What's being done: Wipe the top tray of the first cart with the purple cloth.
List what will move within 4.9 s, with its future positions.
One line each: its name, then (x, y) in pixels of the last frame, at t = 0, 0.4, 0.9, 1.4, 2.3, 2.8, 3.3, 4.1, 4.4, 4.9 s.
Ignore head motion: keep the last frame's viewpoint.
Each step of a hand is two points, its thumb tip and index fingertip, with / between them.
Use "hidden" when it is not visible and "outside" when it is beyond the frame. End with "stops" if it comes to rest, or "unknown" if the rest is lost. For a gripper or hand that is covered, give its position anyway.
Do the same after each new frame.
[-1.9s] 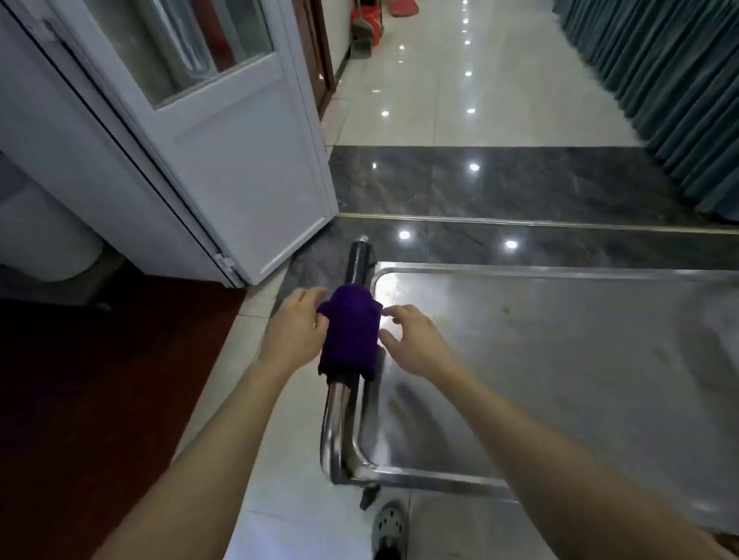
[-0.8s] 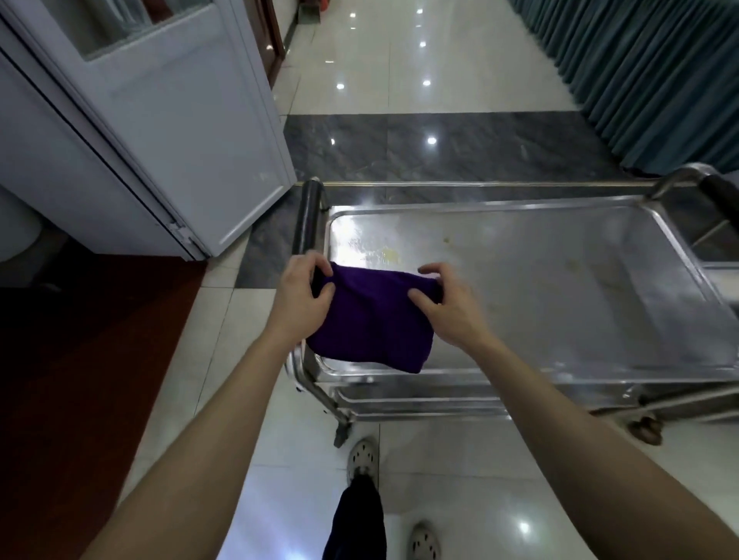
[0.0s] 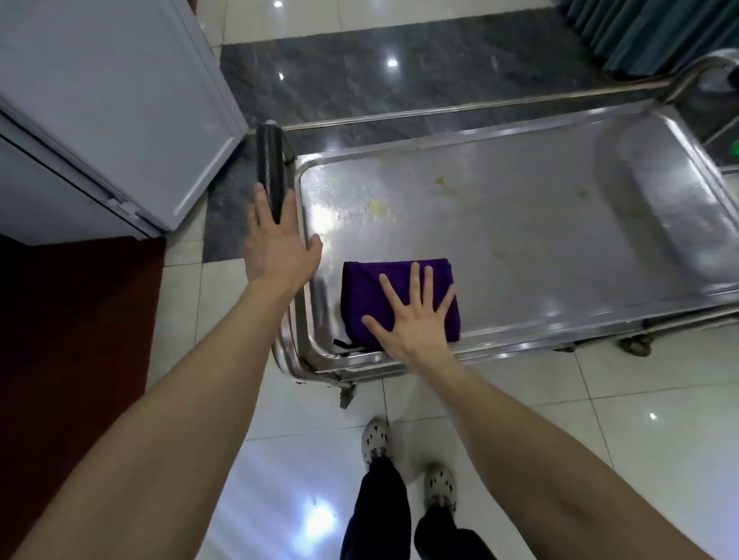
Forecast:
purple cloth: (400, 304) (400, 303) (447, 259) (370, 171) (360, 311) (476, 252) (365, 163) (360, 256) (376, 162) (418, 292)
left hand: (313, 235)/(285, 190) (294, 238)/(265, 190) (292, 237)/(265, 190) (291, 236)/(265, 187) (286, 225)/(261, 177) stops
right hand: (367, 314)/(388, 271) (362, 317)/(383, 276) (417, 277)/(430, 237) (337, 188)/(347, 160) (335, 331)/(341, 294) (443, 263)/(460, 229) (332, 176)/(340, 151) (334, 277)/(332, 245) (345, 174)/(355, 153) (392, 313)/(392, 277)

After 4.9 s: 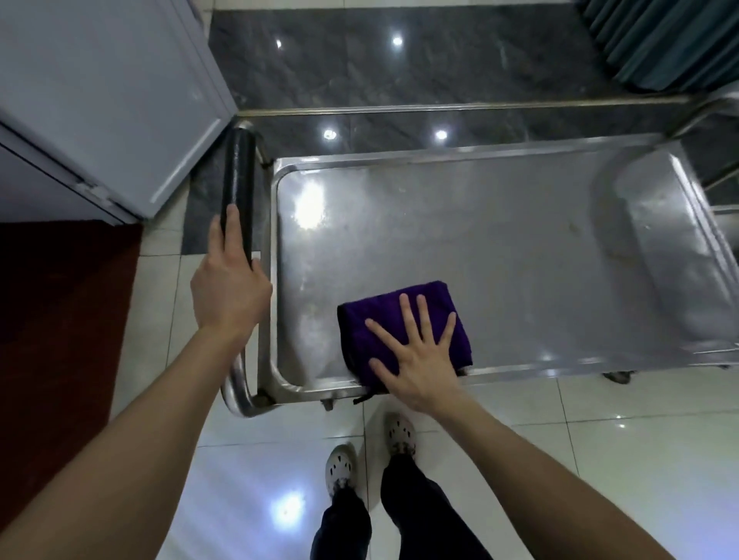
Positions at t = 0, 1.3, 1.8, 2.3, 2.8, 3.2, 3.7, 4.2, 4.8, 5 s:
purple cloth: (404, 335) (442, 332) (566, 320) (599, 263) (512, 176) (532, 311) (521, 194) (515, 222) (615, 309) (659, 307)
left hand: (257, 260)/(230, 206) (389, 297)/(401, 251) (442, 322)/(404, 273) (483, 321)/(458, 229) (478, 312)/(458, 222) (482, 315)/(462, 222) (478, 319)/(459, 226) (479, 314)/(458, 225) (481, 322)/(460, 234) (503, 318)/(477, 243)
right hand: (375, 358)/(377, 317) (411, 351)/(415, 311) (534, 338)/(544, 297) (566, 285)/(572, 246) (479, 193)/(481, 164) (500, 338)/(501, 295) (485, 203)/(496, 173) (481, 238)/(484, 206) (581, 328)/(587, 288) (618, 317)/(632, 280)

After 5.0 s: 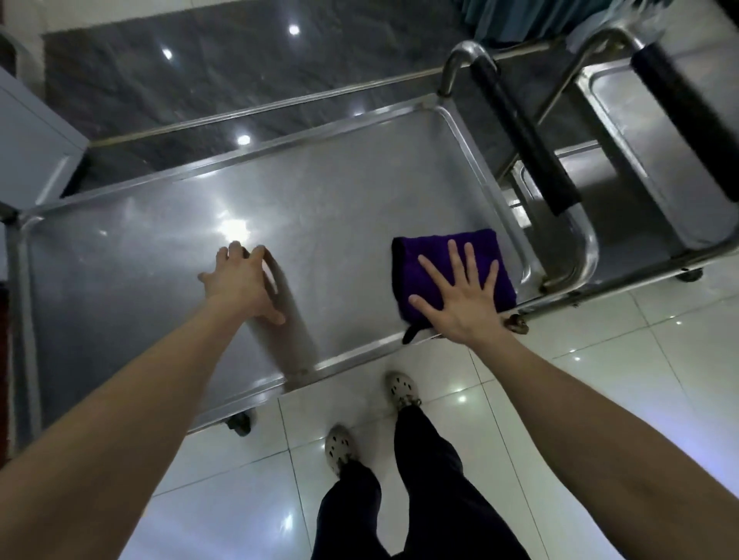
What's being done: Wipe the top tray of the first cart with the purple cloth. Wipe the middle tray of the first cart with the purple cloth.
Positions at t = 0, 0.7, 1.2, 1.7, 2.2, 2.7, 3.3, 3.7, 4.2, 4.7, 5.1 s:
purple cloth: (451, 277) (433, 157) (408, 169) (443, 297) (443, 193) (390, 246) (407, 323) (397, 377) (305, 476) (241, 534) (243, 472)
left hand: (291, 328)/(260, 253) (344, 292)/(307, 211) (341, 291)/(307, 209) (346, 315)/(317, 232) (354, 320)/(325, 235) (346, 311)/(303, 235) (374, 314)/(358, 304) (353, 388)/(347, 376) (253, 503)/(248, 491) (191, 546)/(187, 537) (194, 461)/(176, 454)
right hand: (416, 296)/(428, 255) (398, 172)/(408, 140) (378, 193)/(379, 159) (418, 332)/(411, 289) (407, 212)/(414, 176) (362, 281)/(356, 242) (434, 292)/(431, 268) (449, 362)/(450, 343) (360, 456)/(356, 440) (283, 505)/(285, 494) (276, 434)/(279, 426)

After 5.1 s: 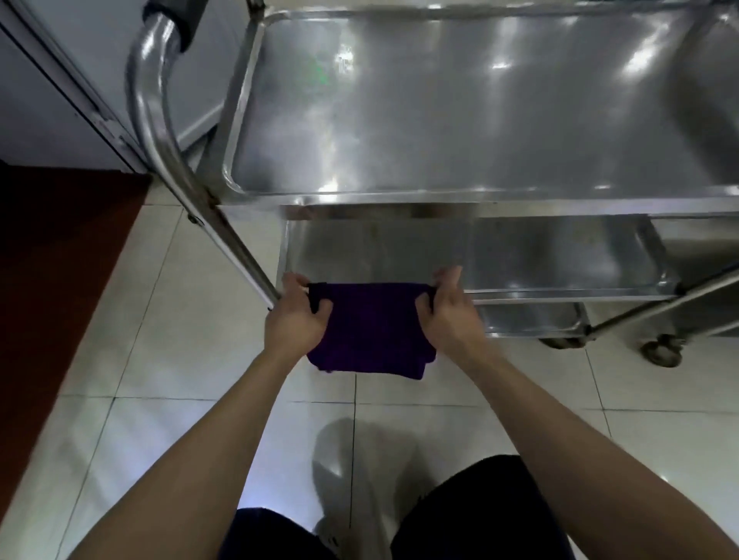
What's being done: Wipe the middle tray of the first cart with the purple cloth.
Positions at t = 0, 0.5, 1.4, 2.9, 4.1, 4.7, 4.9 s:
purple cloth: (372, 328) (373, 276) (327, 232) (348, 251) (332, 247) (440, 251) (439, 251)
left hand: (322, 297)/(305, 284) (293, 296)/(273, 303) (267, 247)/(267, 271) (263, 249)/(261, 272) (264, 245)/(268, 262) (352, 263)/(342, 258) (382, 235)/(375, 224)
right hand: (426, 292)/(435, 281) (347, 275)/(357, 247) (287, 239)/(308, 207) (324, 262)/(325, 236) (309, 258)/(307, 233) (411, 252)/(422, 225) (413, 251)/(423, 224)

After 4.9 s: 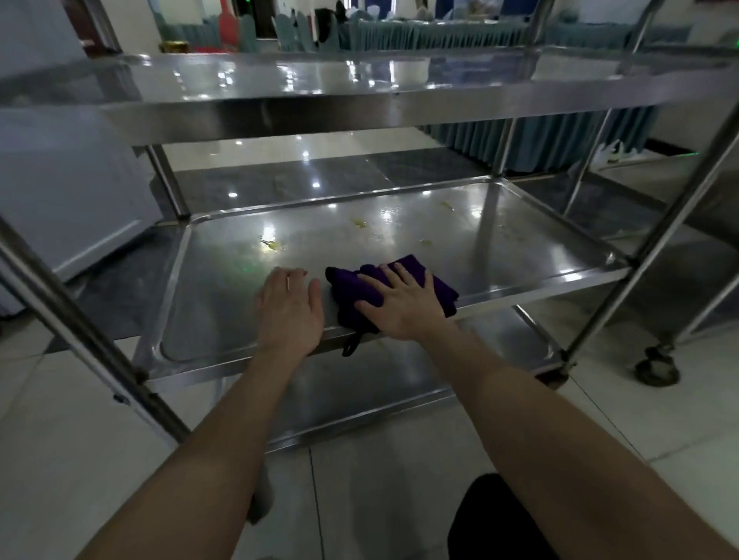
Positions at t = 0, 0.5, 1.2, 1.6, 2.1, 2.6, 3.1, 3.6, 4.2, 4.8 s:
purple cloth: (390, 293) (405, 287) (475, 273) (558, 246) (434, 265) (549, 244) (451, 257) (375, 269) (482, 265) (536, 235)
left hand: (312, 282)/(301, 277) (312, 290)/(298, 278) (399, 264)/(372, 255) (401, 269)/(367, 258) (393, 263)/(365, 248) (404, 270)/(374, 260) (355, 270)/(336, 263) (304, 278)/(287, 271) (395, 258)/(374, 252) (409, 262)/(375, 254)
right hand: (359, 298)/(362, 269) (382, 293)/(378, 267) (453, 282)/(441, 258) (528, 243)/(530, 228) (417, 275)/(403, 253) (518, 241)/(525, 225) (426, 266)/(421, 243) (342, 283)/(343, 255) (460, 274)/(449, 249) (504, 231)/(508, 216)

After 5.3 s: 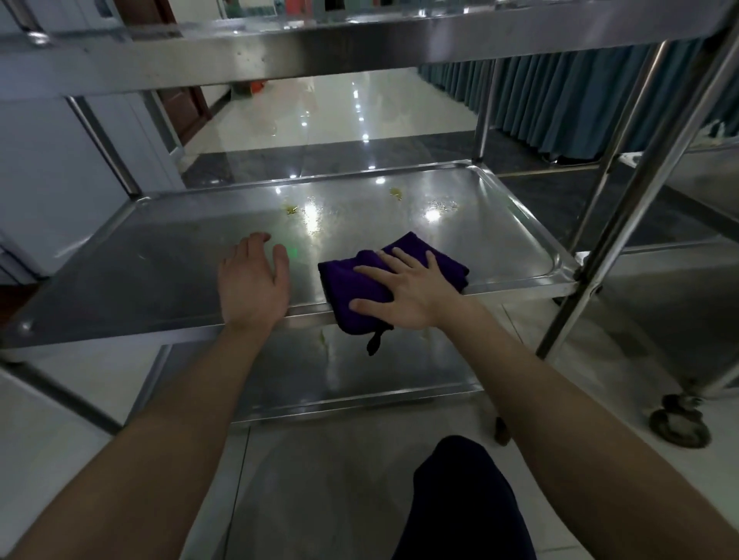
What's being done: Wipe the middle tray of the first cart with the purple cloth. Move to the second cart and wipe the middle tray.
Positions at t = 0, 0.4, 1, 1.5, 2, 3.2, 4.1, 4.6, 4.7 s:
purple cloth: (390, 282) (386, 290) (263, 347) outside hidden outside outside outside outside
left hand: (275, 250)/(265, 243) (260, 251)/(246, 252) (130, 380)/(142, 349) unknown
right hand: (354, 300)/(357, 264) (357, 318)/(358, 286) (241, 373)/(232, 333) outside unknown

